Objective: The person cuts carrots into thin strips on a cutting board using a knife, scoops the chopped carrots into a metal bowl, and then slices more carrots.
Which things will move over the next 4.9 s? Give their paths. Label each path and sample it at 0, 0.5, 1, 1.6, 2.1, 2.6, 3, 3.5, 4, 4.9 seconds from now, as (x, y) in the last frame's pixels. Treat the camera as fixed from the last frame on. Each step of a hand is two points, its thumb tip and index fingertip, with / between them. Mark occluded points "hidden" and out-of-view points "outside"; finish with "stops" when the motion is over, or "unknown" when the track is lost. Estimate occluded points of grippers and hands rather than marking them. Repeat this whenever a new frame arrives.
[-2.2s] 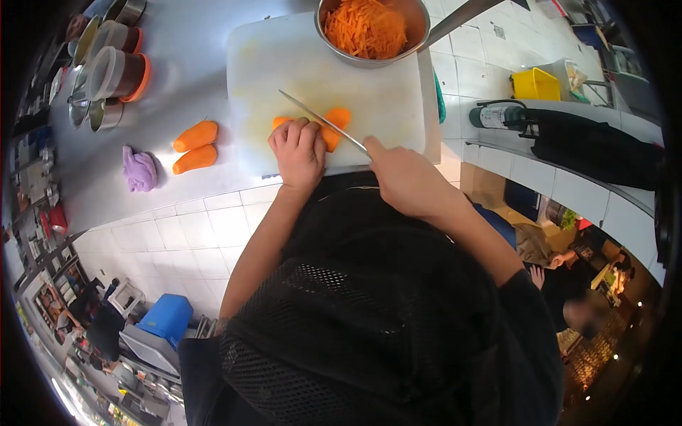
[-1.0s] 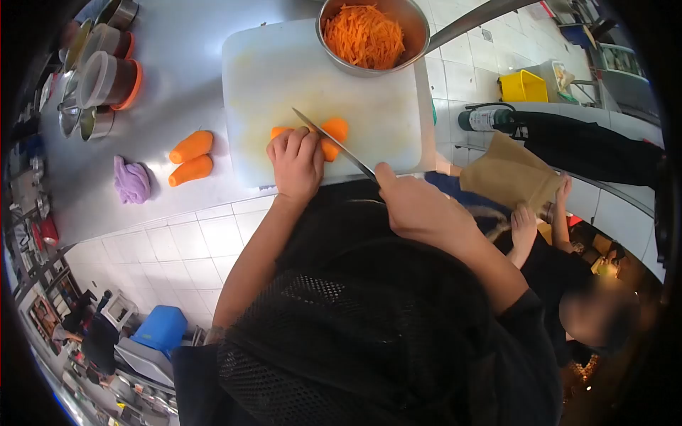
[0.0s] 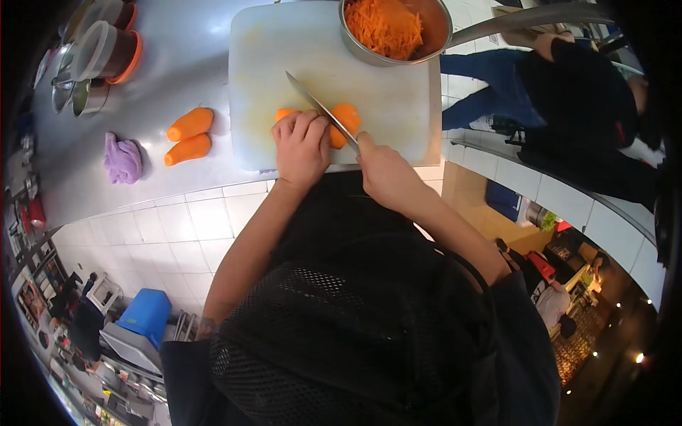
kitchen knife: (332, 119) (347, 128) (339, 127) (335, 122) (356, 151) (330, 120) (329, 121) (348, 145) (330, 120) (328, 121)
right hand: (359, 160)/(366, 151) (379, 168)/(387, 157) (377, 172)/(377, 162) (358, 153)/(365, 146) (395, 195)/(397, 188) (359, 156)/(360, 149) (353, 152)/(357, 145) (387, 192)/(385, 175) (354, 155)/(361, 150) (356, 170)/(356, 157)

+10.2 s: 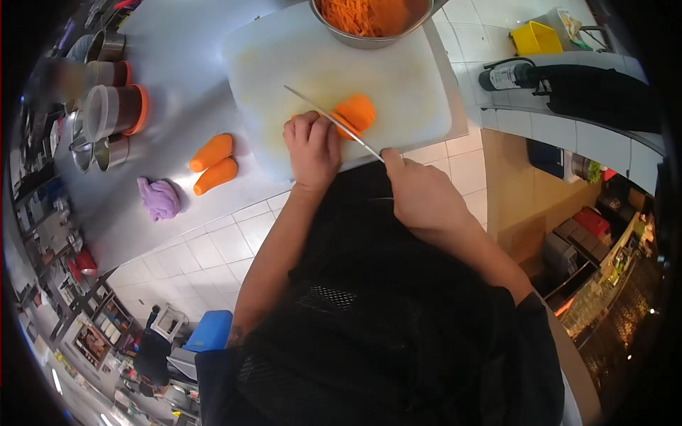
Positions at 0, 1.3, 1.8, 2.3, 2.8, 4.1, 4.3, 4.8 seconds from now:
kitchen knife: (347, 131) (343, 115) (342, 130) (341, 114) (341, 125) (329, 118) (335, 114) (329, 122)
right hand: (400, 183)/(396, 160) (374, 143)/(377, 133) (388, 184)/(383, 163) (377, 152)/(381, 142) (383, 179)/(379, 156) (365, 156)/(362, 139) (368, 149)/(366, 132) (371, 174)/(367, 152)

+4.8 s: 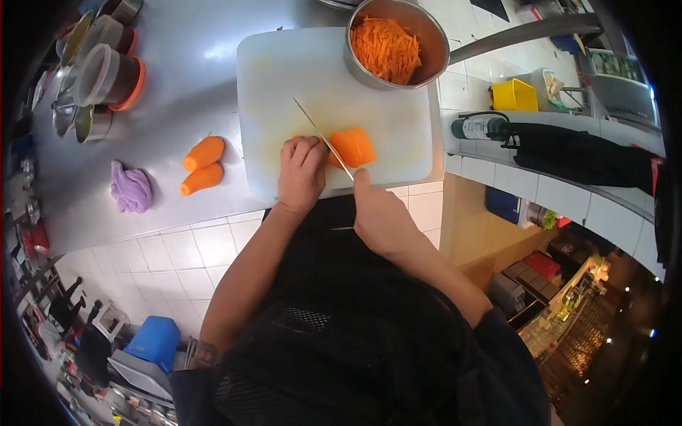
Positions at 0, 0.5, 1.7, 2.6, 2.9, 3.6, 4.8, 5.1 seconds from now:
kitchen knife: (332, 150) (335, 145) (334, 148) (339, 149) (341, 166) (331, 148) (322, 138) (328, 138)
right hand: (363, 206)/(363, 185) (356, 180)/(362, 171) (349, 186)/(358, 178) (365, 192)/(367, 177) (374, 220)/(372, 202) (353, 186)/(360, 177) (342, 181)/(344, 168) (345, 164)/(353, 158)

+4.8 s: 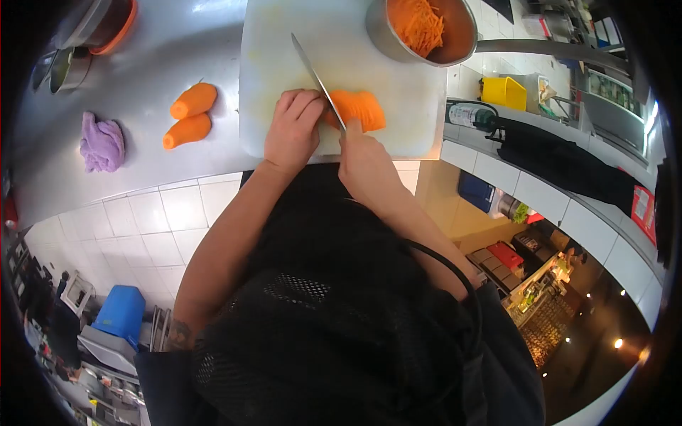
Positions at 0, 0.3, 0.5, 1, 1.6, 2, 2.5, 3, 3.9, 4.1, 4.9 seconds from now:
kitchen knife: (328, 98) (337, 99) (341, 121) (332, 100) (330, 106) (330, 95) (328, 106) (318, 94) (314, 87) (323, 103) (320, 94)
left hand: (315, 112)/(324, 102) (318, 108)/(324, 100) (318, 107)/(323, 100) (315, 110)/(322, 100) (315, 106)/(320, 99) (314, 104)/(317, 99) (310, 106)/(317, 97) (311, 102)/(316, 97) (310, 100)/(312, 94) stops
right hand: (344, 146)/(348, 133) (352, 129)/(360, 124) (370, 172)/(375, 159) (343, 135)/(352, 129) (353, 153)/(358, 140) (348, 131)/(352, 118) (352, 146)/(359, 140) (341, 133)/(346, 122) (338, 125)/(343, 117) (355, 148)/(359, 141) (356, 142)/(355, 128)

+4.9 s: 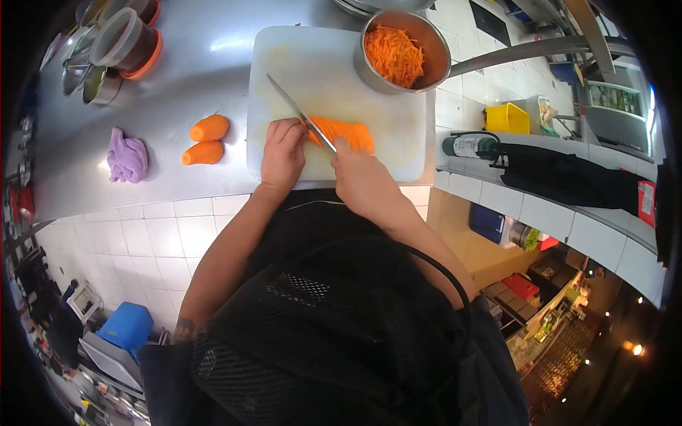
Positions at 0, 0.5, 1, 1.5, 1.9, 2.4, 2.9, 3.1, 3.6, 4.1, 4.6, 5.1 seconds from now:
kitchen knife: (312, 125) (305, 117) (316, 136) (308, 122) (313, 131) (307, 121) (314, 129) (312, 127) (305, 122) (357, 111) (384, 117) (386, 116)
left hand: (304, 132)/(306, 127) (302, 133)/(307, 126) (301, 130)/(304, 126) (302, 130)/(304, 125) (301, 130)/(303, 126) (301, 130)/(303, 125) (300, 131)/(302, 126) (301, 131)/(303, 126) (302, 130)/(301, 126) (302, 128)/(304, 116) (336, 145)/(325, 112) (365, 150)/(362, 123)
right hand: (344, 165)/(343, 153) (322, 149)/(328, 145) (346, 177)/(350, 169) (324, 151)/(333, 146) (336, 164)/(343, 161) (323, 152)/(328, 147) (332, 161)/(338, 155) (331, 159)/(337, 154) (319, 150)/(326, 142) (372, 155)/(380, 140) (398, 135)/(401, 124) (404, 139)/(403, 129)

